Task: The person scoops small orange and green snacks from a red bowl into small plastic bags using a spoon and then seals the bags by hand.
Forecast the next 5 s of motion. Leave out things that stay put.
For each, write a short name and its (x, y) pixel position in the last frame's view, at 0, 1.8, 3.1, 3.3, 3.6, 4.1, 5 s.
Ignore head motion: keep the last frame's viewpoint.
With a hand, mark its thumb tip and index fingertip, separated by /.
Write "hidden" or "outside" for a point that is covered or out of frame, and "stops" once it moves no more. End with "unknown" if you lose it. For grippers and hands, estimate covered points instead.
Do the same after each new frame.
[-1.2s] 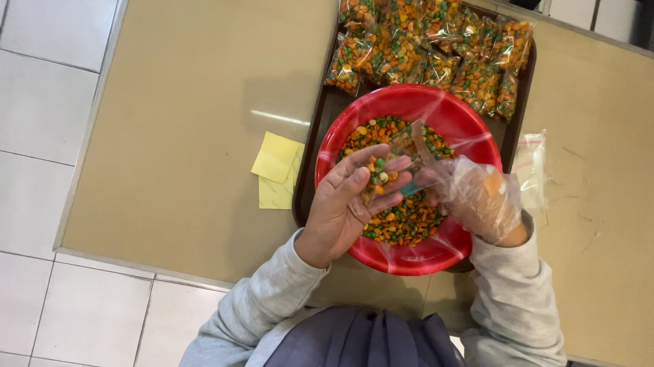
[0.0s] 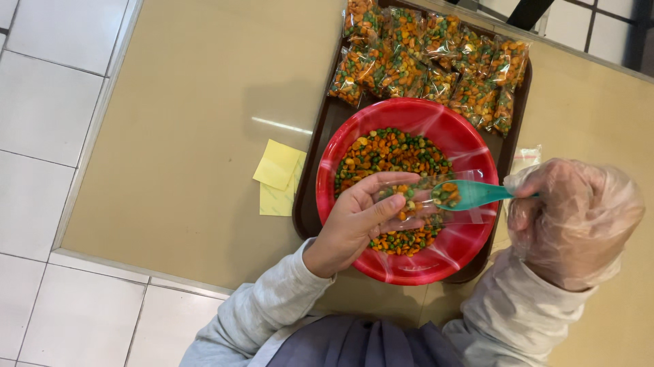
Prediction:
teal plastic spoon: (480, 194) (408, 203) (472, 199) (519, 186) (437, 195) (411, 209) (484, 198)
small clear bag of snacks: (417, 199) (395, 183) (410, 200) (403, 188) (396, 189) (390, 192) (417, 203)
left hand: (402, 200)/(416, 180) (378, 196)/(390, 160) (404, 205)/(415, 177) (390, 201)/(399, 172) (380, 199)/(386, 171) (380, 199)/(385, 172) (402, 205)/(410, 182)
right hand: (561, 155)/(525, 196) (481, 176)/(425, 182) (524, 207)/(511, 223) (575, 196)/(546, 217) (451, 180)/(457, 195) (457, 175)/(427, 189) (546, 154)/(514, 187)

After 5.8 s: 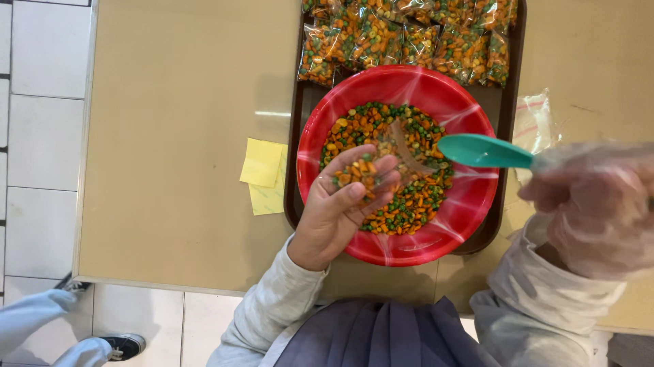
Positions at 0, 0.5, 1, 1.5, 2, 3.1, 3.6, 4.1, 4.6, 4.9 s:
teal plastic spoon: (496, 154) (395, 184) (422, 157) (453, 157) (449, 165) (401, 187) (455, 153) (458, 174) (458, 165) (484, 143)
small clear bag of snacks: (370, 171) (355, 169) (361, 170) (386, 186) (390, 184) (338, 183) (367, 180) (388, 188) (387, 189) (360, 170)
left hand: (363, 188)/(371, 151) (347, 183)/(356, 150) (357, 184)/(368, 152) (385, 196)/(395, 166) (386, 200)/(396, 166) (334, 219)/(338, 146) (362, 197)/(377, 163) (382, 199)/(398, 165) (383, 201)/(396, 165) (352, 187)/(363, 151)
right hand: (541, 164)/(522, 178) (402, 158)/(399, 171) (458, 104)/(443, 146) (510, 118)/(498, 135) (513, 123)/(492, 159) (404, 164)/(406, 183) (498, 107)/(486, 147) (519, 125)/(495, 166) (521, 109)/(500, 146) (540, 108)/(520, 114)

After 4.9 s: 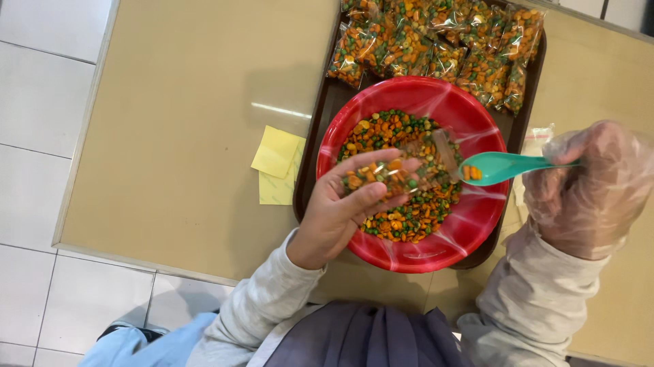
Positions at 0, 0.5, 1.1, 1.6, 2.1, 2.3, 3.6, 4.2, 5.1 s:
teal plastic spoon: (511, 165) (406, 193) (522, 166) (485, 178) (486, 179) (488, 177) (422, 195) (508, 181) (532, 196)
small clear bag of snacks: (391, 173) (373, 166) (402, 183) (415, 195) (415, 196) (414, 196) (383, 172) (410, 195) (409, 193)
left hand: (383, 189)/(395, 155) (368, 180)/(377, 145) (397, 196)/(408, 165) (410, 206)/(425, 177) (410, 206)/(425, 175) (410, 205)/(425, 174) (377, 183)/(388, 152) (410, 206)/(421, 174) (402, 208)/(418, 175)
right hand: (574, 140)/(549, 143) (445, 170)/(420, 183) (611, 134)/(574, 163) (547, 152)/(525, 179) (559, 159)/(533, 181) (557, 154)/(538, 181) (441, 159)/(432, 187) (605, 139)/(559, 181) (640, 235)/(591, 238)

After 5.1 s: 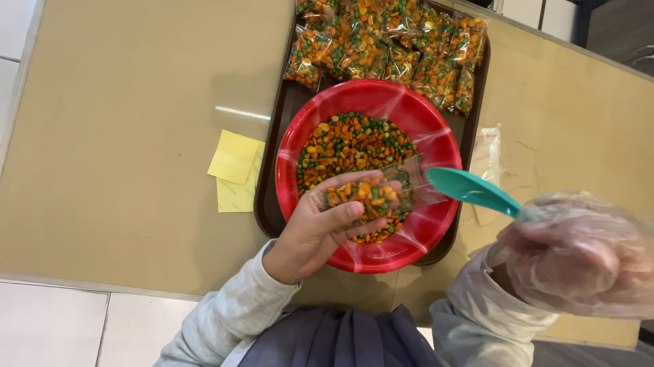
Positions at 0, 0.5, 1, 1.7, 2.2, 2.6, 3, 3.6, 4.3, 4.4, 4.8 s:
teal plastic spoon: (480, 193) (369, 211) (397, 193) (435, 198) (429, 200) (425, 190) (471, 170) (390, 159) stops
small clear bag of snacks: (368, 194) (340, 185) (347, 187) (373, 202) (370, 205) (369, 205) (359, 194) (380, 226) (370, 207) (364, 202) (362, 207)
left hand: (361, 209)/(377, 175) (336, 193)/(352, 158) (342, 195)/(354, 161) (370, 211)/(386, 182) (373, 218)/(388, 185) (375, 218)/(385, 186) (355, 205)/(367, 171) (374, 237)/(393, 189) (382, 230)/(378, 183) (372, 225)/(372, 179) (365, 221)/(371, 190)
right hand: (573, 225)/(533, 229) (412, 173)/(379, 181) (423, 156)/(424, 182) (502, 155)/(476, 192) (502, 176)/(481, 207) (489, 142)/(469, 185) (546, 133)/(510, 172) (405, 223)/(410, 176) (381, 192)/(380, 179) (377, 200)/(377, 175) (376, 195)/(381, 190)

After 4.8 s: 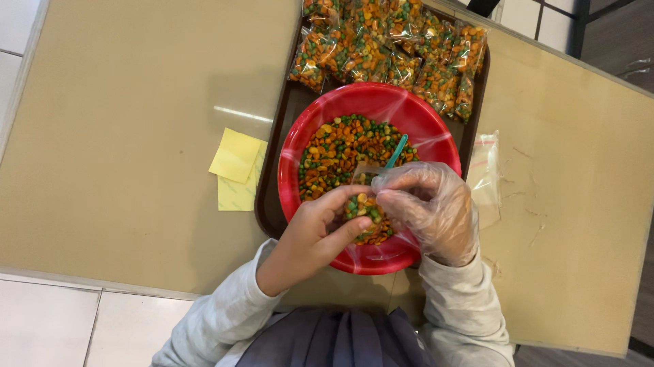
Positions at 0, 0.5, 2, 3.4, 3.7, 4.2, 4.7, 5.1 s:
small clear bag of snacks: (364, 207) (342, 235) (344, 210) (325, 226) (319, 229) (305, 239) stops
left hand: (366, 221)/(373, 191) (322, 204)/(348, 190) (324, 201)/(342, 180) (311, 203)/(330, 199) (311, 203)/(322, 200) (292, 212)/(300, 213) (284, 218)/(297, 223) (283, 215)/(295, 221)
right hand: (377, 196)/(383, 192) (358, 202)/(367, 206) (531, 208)/(540, 220) (340, 207)/(347, 205) (335, 212)/(340, 203) (323, 219)/(324, 203) (322, 219)/(321, 217) (324, 218)/(320, 216)

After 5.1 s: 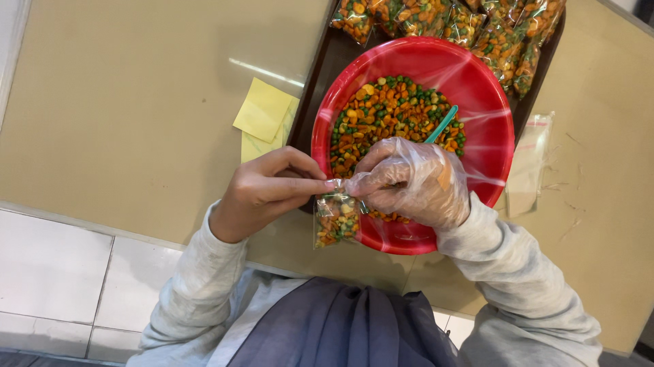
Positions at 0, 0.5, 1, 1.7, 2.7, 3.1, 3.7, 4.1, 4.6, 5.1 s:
small clear bag of snacks: (337, 214) (336, 215) (336, 214) (366, 186) (497, 25) (501, 49) stops
empty clear plastic bag: hidden hidden hidden hidden hidden (549, 161) (549, 161) (539, 151) outside (477, 195)
left hand: (315, 183)/(327, 191) (313, 185)/(328, 194) (311, 181)/(324, 190) (348, 192)/(357, 167) (341, 106)/(342, 70) (343, 107)/(354, 96) (343, 107)/(355, 101) (349, 109)/(361, 101) (352, 106)/(366, 99) (454, 223)/(444, 209)
right hand: (357, 190)/(354, 188) (360, 196)/(354, 191) (363, 197)/(358, 194) (368, 215)/(356, 156) (484, 30)/(512, 2) (565, 168)/(566, 179) (538, 172)/(540, 177) (528, 139)/(553, 140) (650, 132)/(649, 145) (453, 201)/(456, 187)

